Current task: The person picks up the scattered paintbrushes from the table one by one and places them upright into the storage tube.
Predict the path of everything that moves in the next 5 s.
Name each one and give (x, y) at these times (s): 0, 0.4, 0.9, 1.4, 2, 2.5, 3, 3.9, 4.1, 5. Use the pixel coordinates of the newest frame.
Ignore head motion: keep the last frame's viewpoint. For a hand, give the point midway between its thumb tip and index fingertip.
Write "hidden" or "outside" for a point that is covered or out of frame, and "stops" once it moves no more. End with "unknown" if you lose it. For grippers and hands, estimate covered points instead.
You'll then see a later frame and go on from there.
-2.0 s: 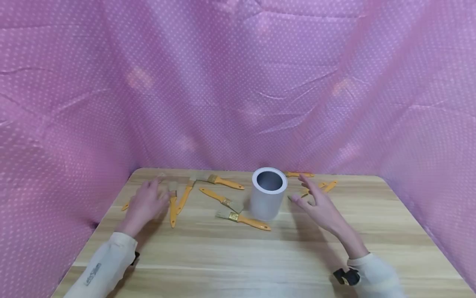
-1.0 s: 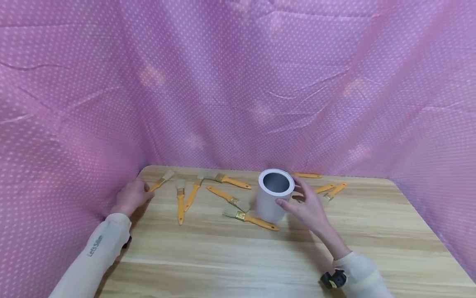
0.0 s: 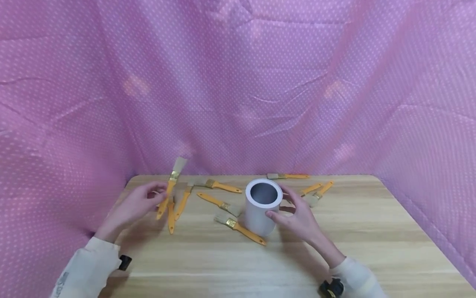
orange-handled paintbrush: (171, 187) (217, 177) (241, 162) (259, 191) (254, 200) stops
orange-handled paintbrush: (171, 214) (171, 214) (171, 214) (171, 214) (171, 214) (171, 214) (169, 209) (173, 196) (180, 190) (234, 167)
left hand: (167, 192) (213, 184) (240, 173) (243, 173) (193, 181) (169, 203) (165, 206) (168, 194) (177, 189) (229, 170)

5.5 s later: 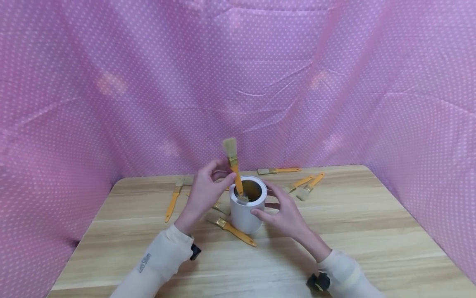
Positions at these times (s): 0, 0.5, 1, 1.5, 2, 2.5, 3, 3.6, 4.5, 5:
orange-handled paintbrush: (235, 169) (251, 191) (251, 191) (251, 191) (251, 191) (251, 191) (251, 191) (251, 191) (251, 191) hidden
orange-handled paintbrush: (174, 199) (174, 199) (174, 199) (173, 202) (173, 201) (171, 199) (176, 187) (207, 183) (232, 166) (248, 186)
left hand: (231, 171) (212, 165) (173, 176) (172, 193) (172, 195) (170, 194) (176, 183) (204, 181) (228, 168) (228, 171)

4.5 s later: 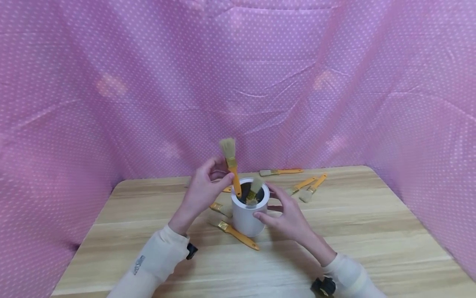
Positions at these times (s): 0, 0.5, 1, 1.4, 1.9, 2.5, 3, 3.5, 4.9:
white cylindrical storage tube: (250, 207) (249, 207) (250, 207) (249, 206) (249, 206) (243, 207) (228, 208) (225, 202) (235, 200)
orange-handled paintbrush: (234, 169) (250, 190) stops
orange-handled paintbrush: (314, 188) (314, 188) (314, 188) (314, 188) (314, 188) (314, 188) (314, 188) (313, 191) (304, 181)
orange-handled paintbrush: (233, 231) (233, 231) (233, 231) (233, 231) (233, 231) (229, 233) (217, 238) stops
left hand: (230, 170) (230, 174) (238, 191) (241, 194) (240, 193) (232, 195) (217, 196) (215, 189) (226, 188)
right hand: (256, 198) (255, 198) (256, 198) (256, 198) (256, 197) (293, 181) (314, 186) (316, 186) (301, 184)

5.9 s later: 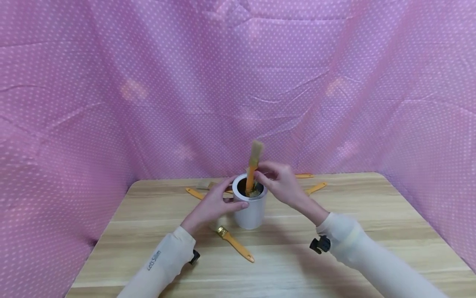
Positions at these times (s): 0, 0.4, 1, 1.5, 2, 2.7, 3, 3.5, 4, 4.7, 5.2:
orange-handled paintbrush: (253, 168) (244, 185) (244, 185) (244, 185) (244, 185) (244, 185) (244, 185) (244, 185) hidden hidden hidden
orange-handled paintbrush: (311, 191) (311, 191) (311, 191) (311, 191) (308, 195) (298, 179) (291, 170) (273, 155) (251, 164) (245, 184) hidden
right hand: (249, 173) (250, 175) (277, 172) (301, 186) (308, 193) (299, 182) (289, 173) (269, 161) (248, 171) (265, 160) (282, 167)

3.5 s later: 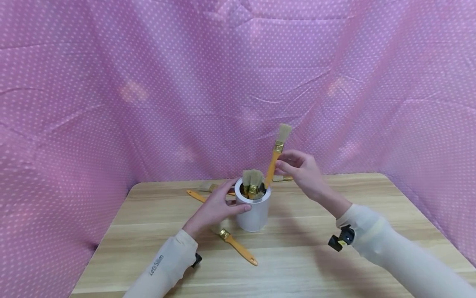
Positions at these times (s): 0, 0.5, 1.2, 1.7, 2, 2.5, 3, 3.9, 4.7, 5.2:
orange-handled paintbrush: (276, 156) (253, 166) (247, 185) hidden hidden hidden hidden hidden hidden hidden
orange-handled paintbrush: (290, 178) (290, 178) (290, 178) (290, 178) (291, 178) (292, 182) (293, 182) (278, 158) (255, 168) (252, 187)
right hand: (272, 162) (250, 172) (266, 161) (283, 168) (288, 178) (292, 183) (291, 186) (276, 160) (253, 173) (256, 175)

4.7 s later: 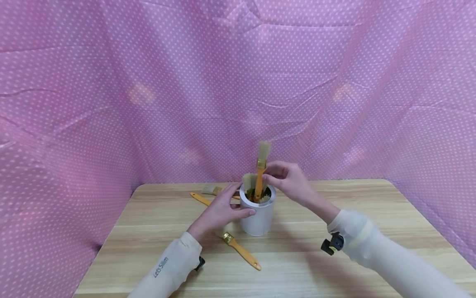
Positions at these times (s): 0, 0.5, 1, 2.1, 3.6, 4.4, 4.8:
white cylindrical storage tube: (257, 209) (258, 209) (258, 209) (276, 213) (285, 212) stops
orange-handled paintbrush: (261, 171) (258, 191) hidden hidden hidden hidden hidden
orange-handled paintbrush: (209, 203) (209, 203) (209, 203) (209, 203) (210, 195) (260, 183) (278, 175)
left hand: (249, 195) (249, 196) (249, 196) (209, 190) (203, 201) (257, 193) (275, 184)
right hand: (258, 176) (261, 179) (268, 187) (283, 200) (291, 200) stops

